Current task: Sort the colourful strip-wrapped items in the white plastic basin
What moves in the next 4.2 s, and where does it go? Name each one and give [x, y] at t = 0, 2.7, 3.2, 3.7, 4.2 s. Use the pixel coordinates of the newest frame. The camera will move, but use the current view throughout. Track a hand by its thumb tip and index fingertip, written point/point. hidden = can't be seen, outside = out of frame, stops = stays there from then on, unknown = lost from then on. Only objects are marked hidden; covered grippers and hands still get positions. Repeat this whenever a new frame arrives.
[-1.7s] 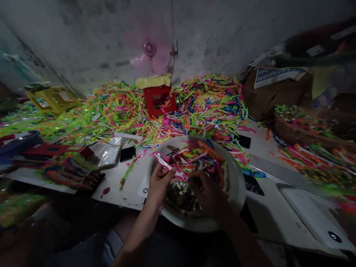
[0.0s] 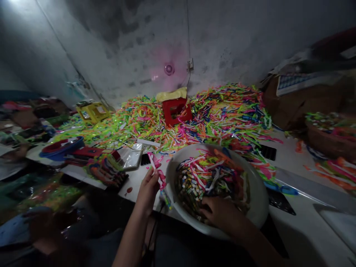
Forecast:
blue and white strip-wrapped item: hidden hidden [188, 169] [197, 175] [195, 177]
right hand: [201, 206]/[203, 207] [205, 195]/[197, 187] [210, 185]/[208, 178] [208, 187]/[206, 185] [204, 192]/[202, 184]

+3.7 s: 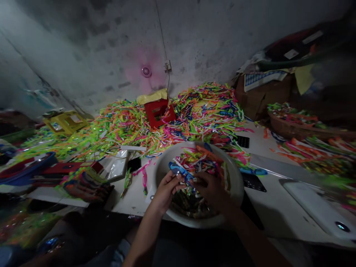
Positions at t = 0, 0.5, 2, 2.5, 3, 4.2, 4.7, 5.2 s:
blue and white strip-wrapped item: [181, 173] [179, 174] [182, 179] [182, 177] [178, 177] [185, 182] [190, 189] [189, 189]
left hand: [181, 177]/[183, 172] [182, 178]/[183, 174] [180, 176]/[184, 174] [178, 174]/[179, 165] [174, 175]/[175, 167] [189, 188]/[184, 166] [189, 187]/[191, 172] [188, 186]/[190, 172]
right hand: [192, 182]/[191, 180] [188, 188]/[187, 180] [195, 177]/[192, 177] [194, 177]/[198, 182] [193, 181]/[197, 183] [185, 181]/[185, 182] [186, 175]/[188, 177] [188, 173]/[187, 174]

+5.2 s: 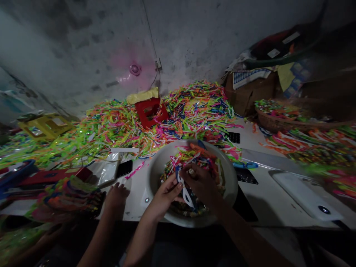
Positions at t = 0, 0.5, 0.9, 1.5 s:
left hand: [183, 185]/[185, 171] [182, 184]/[186, 172] [180, 182]/[182, 169] [130, 174]/[145, 173]

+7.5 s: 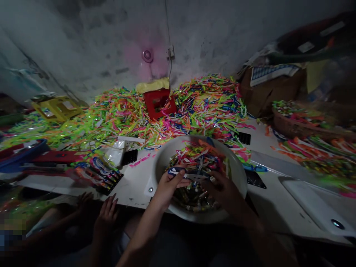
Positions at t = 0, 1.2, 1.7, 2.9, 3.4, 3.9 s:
blue and white strip-wrapped item: [181, 174] [175, 163] [177, 168] [191, 181] [191, 180] [187, 176]
left hand: [185, 172]/[186, 165] [119, 216]/[115, 208] [179, 172]/[182, 168] [195, 185]/[196, 189] [190, 181]/[193, 182] [193, 182]/[196, 183]
right hand: [202, 182]/[204, 176] [193, 180]/[191, 179] [197, 176]/[196, 178] [193, 169]/[194, 169] [193, 168]/[194, 168] [197, 178]/[188, 163]

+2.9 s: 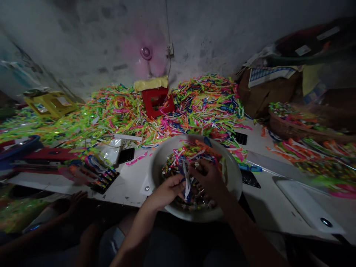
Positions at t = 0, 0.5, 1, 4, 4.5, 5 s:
blue and white strip-wrapped item: [187, 180] [187, 179] [183, 175] [168, 230] [168, 231] [174, 223]
left hand: [191, 184]/[192, 188] [186, 180]/[189, 181] [189, 181]/[192, 181] unknown
right hand: [190, 168]/[191, 168] [190, 167]/[191, 167] [193, 177]/[185, 162] [167, 200]/[171, 203] [166, 200]/[174, 191] [169, 199]/[166, 191]

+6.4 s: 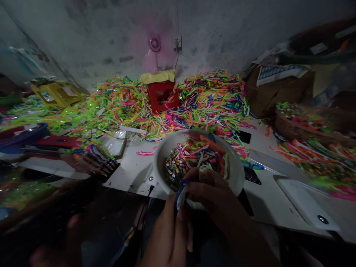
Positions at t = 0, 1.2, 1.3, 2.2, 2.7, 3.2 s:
blue and white strip-wrapped item: [181, 199] [190, 179] [188, 167] [179, 160] [177, 162] [131, 162]
left hand: [186, 225]/[180, 198] [191, 181]/[194, 181] [190, 169]/[192, 167] [187, 161]/[182, 159] [186, 165]/[183, 159] [135, 161]/[131, 157]
right hand: [186, 187]/[185, 181] [200, 168]/[198, 161] [202, 168]/[200, 164] [198, 177]/[195, 175] [192, 179]/[192, 184] [204, 176]/[200, 177]

